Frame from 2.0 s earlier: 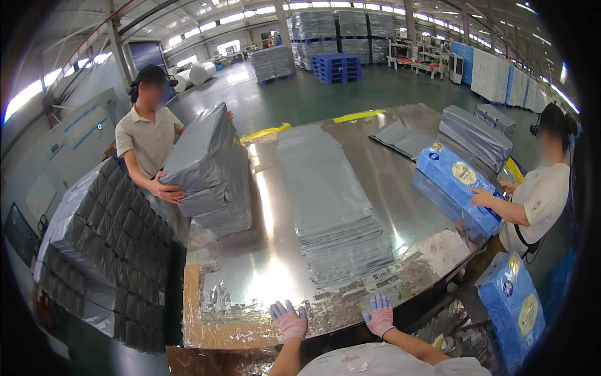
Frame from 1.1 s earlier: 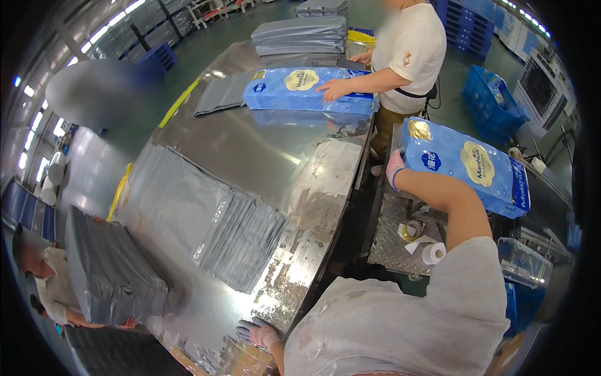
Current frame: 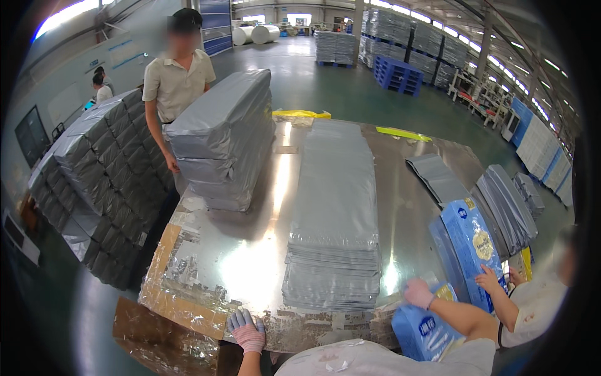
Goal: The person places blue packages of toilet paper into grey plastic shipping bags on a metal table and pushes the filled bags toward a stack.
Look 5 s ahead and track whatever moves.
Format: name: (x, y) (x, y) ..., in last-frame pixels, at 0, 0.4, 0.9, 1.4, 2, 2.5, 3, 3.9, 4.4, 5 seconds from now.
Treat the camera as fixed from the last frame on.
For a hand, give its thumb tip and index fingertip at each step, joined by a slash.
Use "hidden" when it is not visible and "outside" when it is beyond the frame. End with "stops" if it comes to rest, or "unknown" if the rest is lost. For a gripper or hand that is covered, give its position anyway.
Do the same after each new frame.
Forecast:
blue toilet paper package: (427, 329) (382, 261) (366, 257) (339, 276) (320, 309) (313, 315) (318, 296) (327, 282) (332, 277) (306, 348)
grey plastic shipping bag: (336, 183) (336, 183) (336, 183) (336, 183) (336, 183) (336, 183) (336, 183) (344, 182) (346, 194) (327, 244)
left hand: (259, 321)/(243, 311) (257, 321)/(241, 310) (262, 310)/(236, 302) (310, 323)/(300, 312) (282, 372)/(275, 353) (276, 314)/(276, 311) (290, 234)/(288, 234) (299, 207)/(304, 191) (305, 206)/(302, 189) (267, 321)/(263, 319)
right hand: (405, 290)/(406, 291) (365, 182)/(364, 180) (402, 288)/(409, 289) (348, 314)/(364, 316) (324, 369)/(335, 361) (359, 323)/(355, 320) (359, 228)/(360, 228) (363, 218)/(363, 217) (368, 231)/(369, 230) (352, 332)/(352, 326)

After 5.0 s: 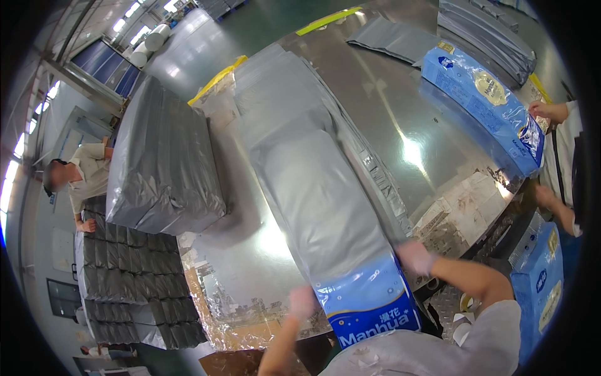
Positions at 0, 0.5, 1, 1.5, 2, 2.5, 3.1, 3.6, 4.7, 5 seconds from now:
grey plastic shipping bag: (315, 193) (335, 235) (337, 288) (336, 293) (336, 292) (336, 281) (334, 276) (326, 281) (330, 216) (305, 224)
left hand: (317, 298)/(312, 298) (357, 326)/(360, 313) (337, 354)/(338, 355) (395, 316)/(390, 310) (312, 351)/(309, 350) outside (257, 363)/(245, 355) (335, 316)/(313, 295) (308, 270)/(307, 265) (300, 280)/(294, 257)
right hand: (403, 262)/(400, 256) (383, 314)/(374, 306) (414, 302)/(414, 296) (402, 318)/(396, 319) (404, 316)/(400, 314) (413, 303)/(410, 303) (412, 304)/(410, 304) (414, 295)/(409, 298) (386, 236)/(377, 235) (391, 213)/(375, 216)

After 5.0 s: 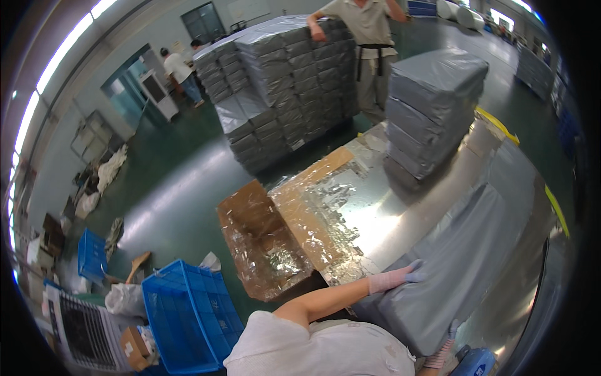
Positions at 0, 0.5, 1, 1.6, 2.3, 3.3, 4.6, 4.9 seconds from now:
grey plastic shipping bag: (451, 263) (496, 203) (457, 52) (438, 60) (438, 60) (438, 60) (438, 60) hidden
blue toilet paper package: (474, 364) (474, 364) (474, 364) (474, 364) (474, 364) outside (496, 328) (437, 298)
grey plastic shipping bag: hidden (376, 283) (376, 283) (434, 277) (446, 269) (491, 234) (474, 235) (474, 235)
left hand: (423, 277)/(423, 261) (428, 204)/(442, 167) (401, 11)/(403, 12) (400, 157)/(403, 138) (399, 258)/(405, 248) (466, 268)/(476, 250) (466, 298)/(471, 269) (382, 310)/(391, 290)
right hand: (460, 323)/(450, 313) (501, 323)/(509, 297) (484, 42)/(482, 39) (447, 301)/(449, 312) (467, 292)/(467, 295) unknown

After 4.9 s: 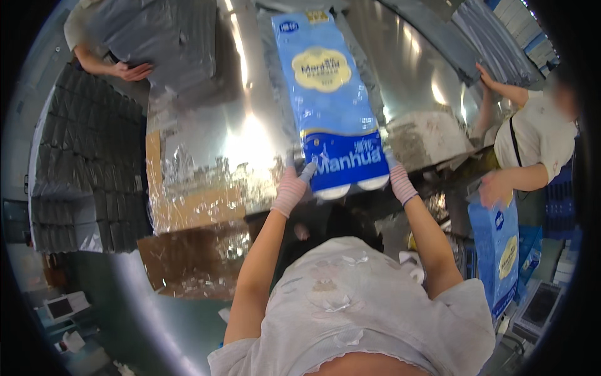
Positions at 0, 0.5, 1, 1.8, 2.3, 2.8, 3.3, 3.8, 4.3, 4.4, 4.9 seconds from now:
blue toilet paper package: (327, 99) (324, 109) (339, 142) (315, 116) (316, 105) (315, 124) hidden hidden hidden hidden hidden
grey plastic shipping bag: (286, 36) (286, 36) (286, 36) (300, 15) (304, 17) (300, 25) (313, 108) (306, 81) (310, 105) (311, 107) (312, 114)
left hand: (315, 164)/(298, 149) (321, 212)/(323, 212) (293, 187)/(294, 183) (271, 93)/(269, 92) (259, 44)/(255, 43) (266, 78)/(261, 80) (293, 229)/(290, 229) (286, 187)/(290, 181) (318, 180)/(313, 171) (320, 186)/(314, 178) (356, 188)/(353, 183)
right hand: (385, 149)/(377, 155) (370, 197)/(368, 193) (391, 177)/(388, 172) (332, 46)/(331, 47) (334, 32)/(333, 31) (339, 63)/(337, 61) (380, 217)/(380, 217) (351, 190)/(350, 189) (363, 184)/(367, 178) (362, 187)/(359, 181) (359, 189)/(355, 187)

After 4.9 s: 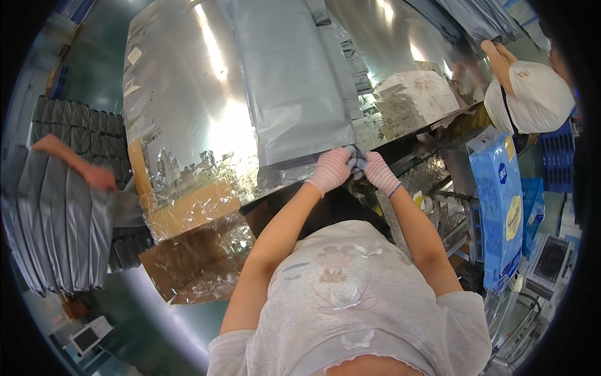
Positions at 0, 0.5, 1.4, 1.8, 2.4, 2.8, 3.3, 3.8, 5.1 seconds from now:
grey plastic shipping bag: (293, 89) (296, 94) (295, 82) (303, 85) (301, 93) (294, 76) (247, 50) (173, 89) (145, 107)
grey plastic shipping bag: hidden hidden hidden hidden hidden hidden hidden (284, 60) outside
left hand: (352, 162)/(348, 157) (162, 283)/(162, 280) (269, 159)/(241, 143) (257, 181)/(278, 192) (258, 132)/(264, 131) (261, 104)/(276, 110) (184, 81)/(213, 73) (143, 128)/(132, 127) (267, 20)/(258, 10)
right hand: (355, 162)/(350, 161) (371, 152)/(362, 156) (378, 122)/(377, 129) (375, 114)/(382, 123) (366, 105)/(359, 109) (346, 71)/(333, 85) (290, 33)/(288, 12) (196, 134)/(195, 127) (363, 6)/outside

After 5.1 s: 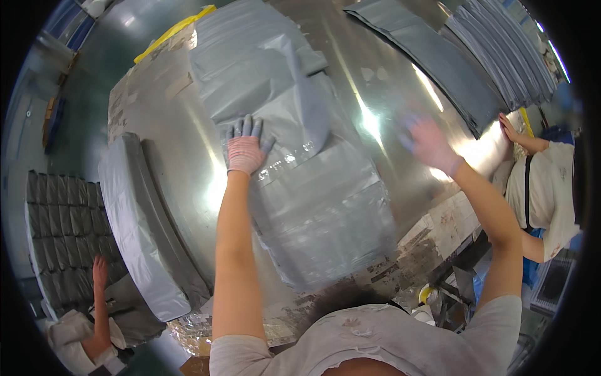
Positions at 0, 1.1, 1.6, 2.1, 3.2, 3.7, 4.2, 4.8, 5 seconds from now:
grey plastic shipping bag: (272, 113) (255, 106) (266, 119) stops
left hand: (271, 140)/(257, 120) (291, 158)/(296, 139) (286, 244)/(284, 224) (232, 353)/(226, 352) outside outside outside (378, 287)/(379, 277) (371, 284)/(372, 275)
right hand: (402, 138)/(399, 121) (460, 261)/(462, 248) (439, 250)/(438, 238) (419, 268)/(414, 260) unknown

